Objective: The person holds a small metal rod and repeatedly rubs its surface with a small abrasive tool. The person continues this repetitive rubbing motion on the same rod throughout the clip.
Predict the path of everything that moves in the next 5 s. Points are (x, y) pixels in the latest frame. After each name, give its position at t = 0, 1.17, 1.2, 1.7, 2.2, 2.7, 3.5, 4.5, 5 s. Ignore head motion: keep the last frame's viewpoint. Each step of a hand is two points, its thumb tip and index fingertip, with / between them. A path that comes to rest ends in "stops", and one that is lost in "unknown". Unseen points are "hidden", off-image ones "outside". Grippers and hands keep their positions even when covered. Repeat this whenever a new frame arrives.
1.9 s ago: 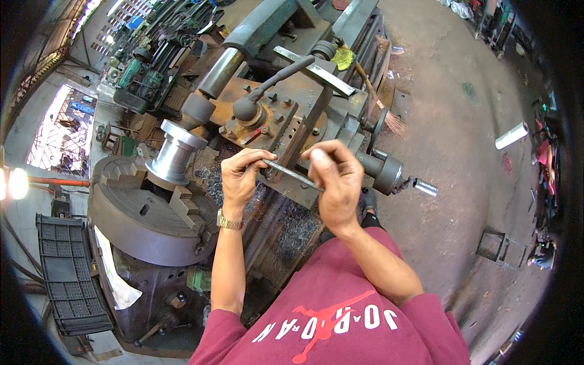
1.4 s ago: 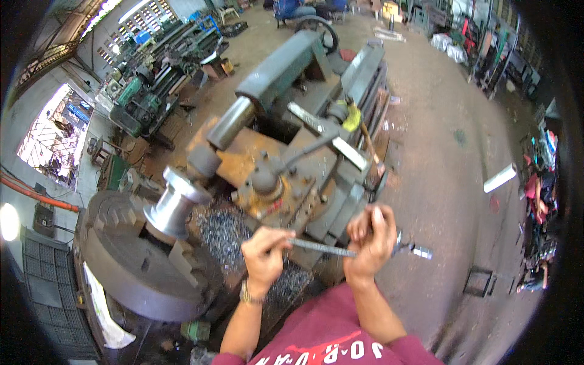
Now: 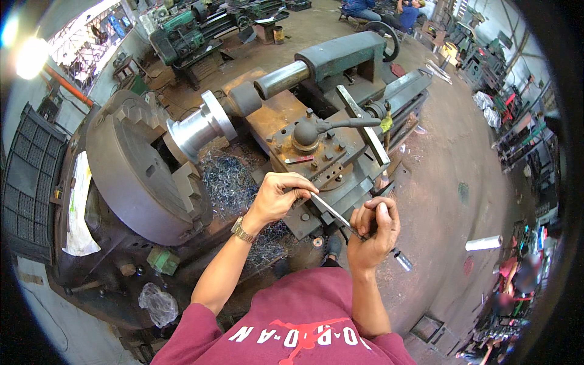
metal rod wrench handle: (334, 214) (338, 213) (337, 213) (331, 177) (335, 189) (322, 216) (339, 204) (329, 172) (339, 203)
left hand: (310, 191)/(316, 189) (308, 199)/(314, 194) (310, 200)/(314, 195) (317, 194)/(310, 190) (304, 184)/(306, 181) (303, 189)/(311, 189) (306, 193)/(315, 190) (310, 189)/(308, 181) (309, 187)/(311, 184)
right hand: (385, 204)/(369, 204) (405, 203)/(393, 197) (407, 205)/(395, 197) (379, 120)/(371, 118) (385, 157)/(369, 158) (359, 224)/(347, 219) (402, 191)/(390, 186) (369, 121)/(360, 122) (371, 191)/(360, 189)

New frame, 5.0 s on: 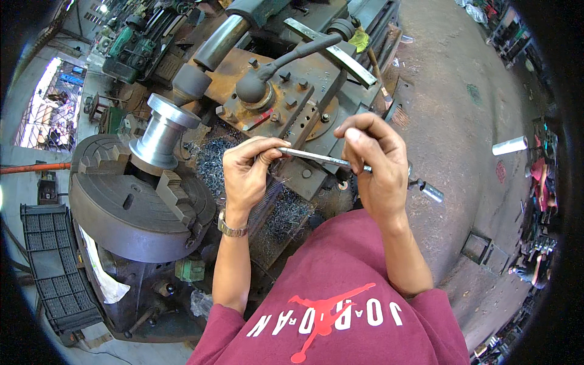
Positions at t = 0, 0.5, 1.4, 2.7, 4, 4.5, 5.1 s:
metal rod wrench handle: (319, 158) (307, 175) (320, 153) (302, 182) (305, 183) (323, 168) (295, 133)
left hand: (281, 149)/(283, 143) (272, 151)/(284, 145) (283, 155)/(288, 145) (276, 156)/(282, 155) (278, 169)/(288, 166) (293, 180)/(291, 163) (288, 165)/(281, 152)
right hand: (350, 132)/(337, 133) (333, 169)/(322, 167) (388, 99)/(375, 94) (330, 188)/(323, 183) (347, 182)/(347, 175) (396, 103)/(385, 95) (328, 42)/(330, 40)

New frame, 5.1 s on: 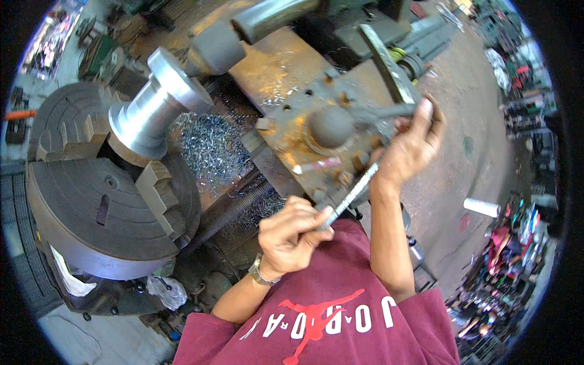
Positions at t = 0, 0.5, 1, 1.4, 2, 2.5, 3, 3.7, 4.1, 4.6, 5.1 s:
metal rod wrench handle: (351, 194) (357, 231) (341, 247) (341, 245) (354, 250) (361, 194) (352, 231) (318, 248) (325, 250) (356, 232) (354, 200)
left hand: (333, 230)/(329, 211) (330, 211)/(332, 197) (312, 198)/(334, 200) (307, 201)/(329, 205) (318, 209)/(330, 210) (330, 211)/(325, 203) (317, 214)/(319, 204) (300, 197)/(319, 202) (314, 201)/(322, 203) (317, 212)/(324, 207) (322, 214)/(322, 206)
right hand: (425, 102)/(423, 97) (391, 238)/(392, 227) (364, 274)/(367, 270) (364, 270)/(369, 266) (403, 252)/(414, 260) (426, 125)/(431, 125) (388, 237)/(392, 229) (314, 299)/(321, 298) (322, 284)/(347, 290) (423, 215)/(428, 209) (399, 137)/(398, 134)

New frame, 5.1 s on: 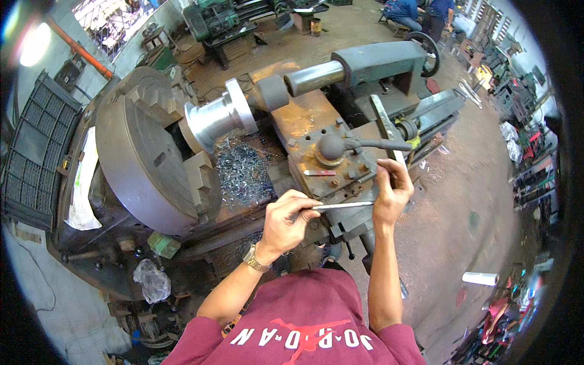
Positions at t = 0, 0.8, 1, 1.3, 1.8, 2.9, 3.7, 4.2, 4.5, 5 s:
metal rod wrench handle: (343, 205) (326, 223) (330, 228) (344, 230) (355, 209) (334, 234) (347, 196) (353, 203) (341, 232) (318, 235)
left hand: (318, 211)/(319, 204) (310, 198)/(324, 198) (312, 201)/(323, 200) (324, 210)/(325, 202) (332, 212)/(327, 207) (311, 202)/(324, 202) (326, 214)/(321, 205) (320, 201)/(321, 193) (312, 200)/(324, 200) (305, 202)/(323, 207)
right hand: (380, 166)/(379, 163) (333, 252)/(334, 247) (347, 244)/(347, 243) (400, 229)/(393, 225) (414, 170)/(409, 170) (357, 248)/(360, 245) (407, 141)/(409, 143) (399, 172)/(403, 172) (364, 235)/(370, 233) (316, 261)/(325, 261)

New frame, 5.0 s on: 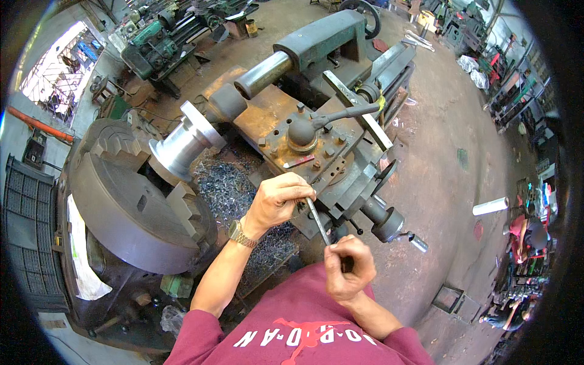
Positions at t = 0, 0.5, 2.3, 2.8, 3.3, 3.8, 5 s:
metal rod wrench handle: (318, 222) (324, 227) (332, 217) (335, 218) (338, 201) (328, 180) (347, 199)
left hand: (294, 195)/(313, 193) (301, 201)/(315, 197) (301, 199)/(307, 195) (320, 213)/(311, 198) (336, 208)/(312, 207) (319, 198)/(308, 196) (302, 197)/(315, 188)
right hand: (326, 247)/(334, 245) (346, 243)/(347, 245) (366, 203)/(369, 199) (377, 206)/(383, 201) (375, 155)/(380, 147) (343, 133)/(345, 126) (398, 168)/(398, 166)

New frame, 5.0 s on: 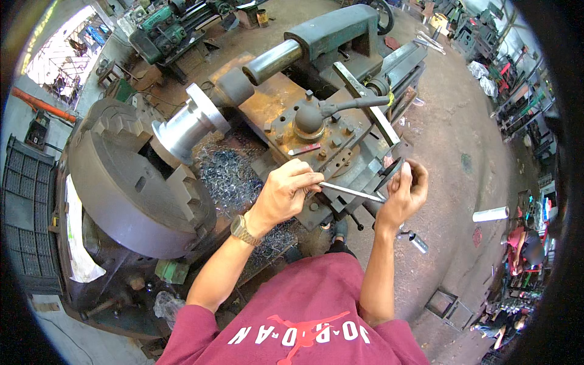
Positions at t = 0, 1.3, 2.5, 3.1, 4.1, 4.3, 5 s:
metal rod wrench handle: (351, 192) (343, 203) (340, 169) (359, 184) (350, 202) (352, 193) (335, 163)
left hand: (305, 186)/(320, 178) (296, 186)/(313, 178) (316, 192)/(315, 183) (304, 180)/(319, 169) (306, 186)/(320, 176) (311, 192)/(321, 179) (319, 191)/(316, 179)
right hand: (405, 164)/(405, 162) (368, 189)/(365, 183) (387, 101)/(387, 98) (393, 158)/(392, 153) (390, 185)/(389, 182) (406, 162)/(404, 159) (380, 95)/(378, 92)

